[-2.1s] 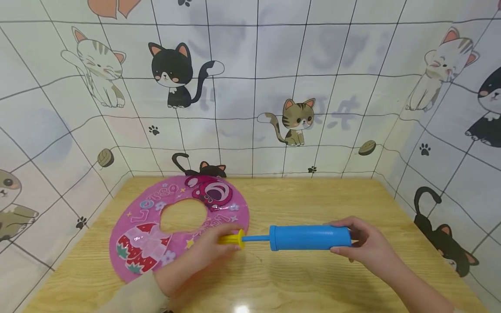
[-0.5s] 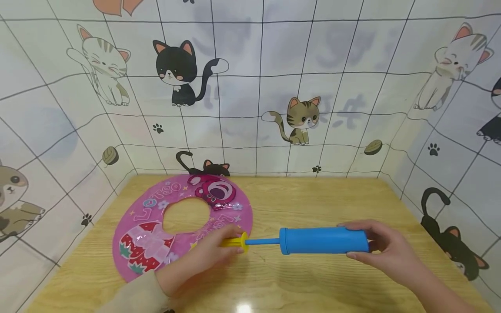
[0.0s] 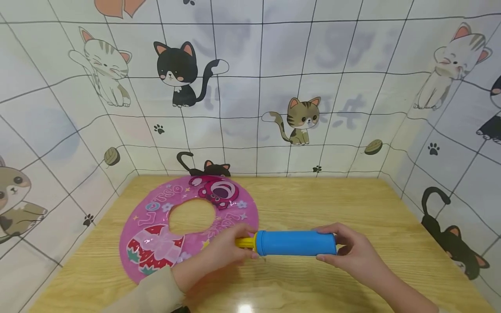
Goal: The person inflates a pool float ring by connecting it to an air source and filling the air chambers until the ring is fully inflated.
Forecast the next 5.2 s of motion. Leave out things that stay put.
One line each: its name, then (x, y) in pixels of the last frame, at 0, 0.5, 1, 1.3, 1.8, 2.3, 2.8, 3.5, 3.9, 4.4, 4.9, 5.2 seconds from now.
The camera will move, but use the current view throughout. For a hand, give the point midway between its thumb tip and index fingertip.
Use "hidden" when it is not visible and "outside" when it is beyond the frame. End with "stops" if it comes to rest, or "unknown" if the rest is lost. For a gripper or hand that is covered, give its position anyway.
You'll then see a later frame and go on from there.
blue hand air pump with yellow nozzle: (286, 243) (318, 238) (330, 239) (305, 237) (288, 239) (326, 240) (309, 238) (282, 233) (310, 238) (313, 241) (282, 241) (293, 241)
left hand: (260, 243) (256, 237) (250, 240) (254, 238) (261, 238) (245, 241) (244, 242) (254, 235) (243, 239) (241, 239) (254, 240) (253, 239)
right hand: (320, 243) (363, 235) (379, 237) (343, 234) (324, 237) (372, 238) (347, 233) (318, 233) (356, 239) (359, 246) (322, 242) (337, 244)

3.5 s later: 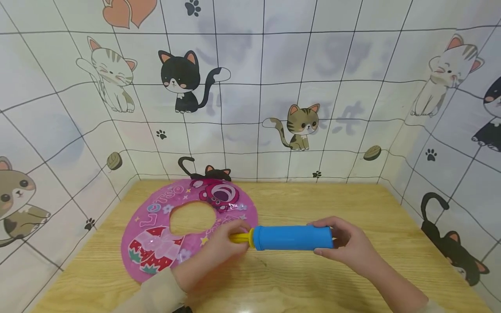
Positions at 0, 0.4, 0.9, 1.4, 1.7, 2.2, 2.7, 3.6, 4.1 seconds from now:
blue hand air pump with yellow nozzle: (283, 237) (310, 242) (313, 246) (282, 245) (293, 245) (335, 250) (301, 249) (319, 252) (314, 254)
left hand: (254, 239) (243, 243) (241, 244) (255, 244) (254, 244) (243, 246) (250, 246) (243, 247) (244, 247)
right hand: (318, 237) (355, 244) (359, 250) (322, 246) (337, 248) (386, 251) (340, 250) (363, 257) (355, 257)

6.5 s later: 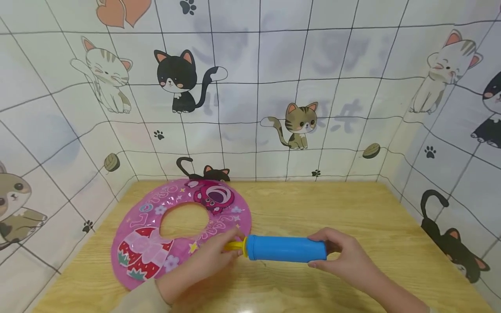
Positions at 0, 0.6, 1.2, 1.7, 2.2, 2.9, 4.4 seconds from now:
blue hand air pump with yellow nozzle: (276, 249) (327, 246) (306, 251) (276, 252) (290, 252) (322, 256) (316, 258)
left hand: (248, 246) (238, 241) (239, 248) (247, 250) (244, 252) (239, 257) (231, 256)
right hand: (313, 251) (370, 247) (348, 251) (312, 253) (328, 252) (364, 254) (361, 261)

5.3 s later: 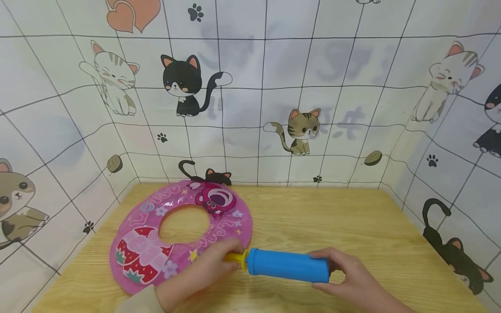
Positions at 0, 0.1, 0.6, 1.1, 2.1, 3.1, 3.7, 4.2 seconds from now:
blue hand air pump with yellow nozzle: (277, 264) (276, 264) (305, 259) (309, 256) (280, 256) (292, 259) (273, 258) (307, 256)
left hand: (247, 262) (249, 261) (238, 254) (231, 252) (239, 253) (237, 253) (245, 254) (233, 250)
right hand: (315, 270) (314, 269) (350, 262) (362, 259) (327, 261) (337, 263) (318, 265) (357, 260)

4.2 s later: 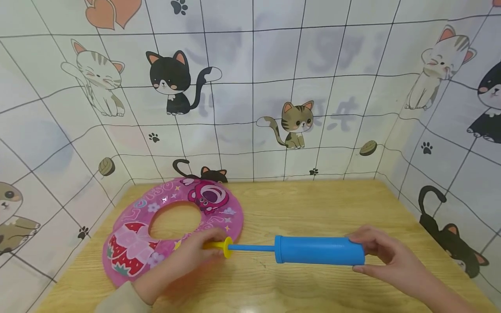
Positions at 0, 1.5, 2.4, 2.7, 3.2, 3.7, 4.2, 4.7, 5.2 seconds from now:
blue hand air pump with yellow nozzle: (305, 250) (283, 248) (291, 248) (275, 247) (278, 247) (314, 248) (287, 247) (264, 246) (298, 246)
right hand: (355, 251) (328, 252) (336, 250) (317, 251) (321, 251) (364, 247) (330, 249) (303, 248) (344, 246)

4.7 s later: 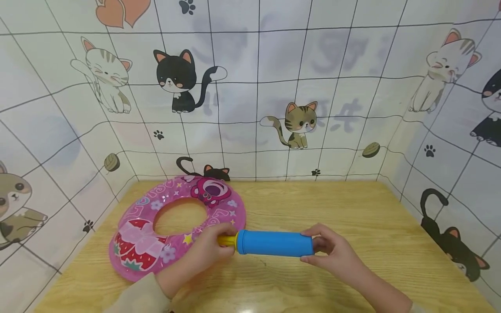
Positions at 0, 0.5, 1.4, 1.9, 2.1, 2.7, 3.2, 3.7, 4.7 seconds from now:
blue hand air pump with yellow nozzle: (265, 243) (299, 245) (278, 244) (278, 245) (294, 246) (314, 248) (281, 247) (289, 241) (286, 243)
left hand: (240, 243) (235, 247) (241, 246) (244, 246) (242, 248) (241, 251) (247, 251) (246, 244) (241, 250)
right hand: (303, 247) (345, 246) (318, 246) (319, 247) (339, 247) (365, 246) (321, 247) (331, 242) (328, 243)

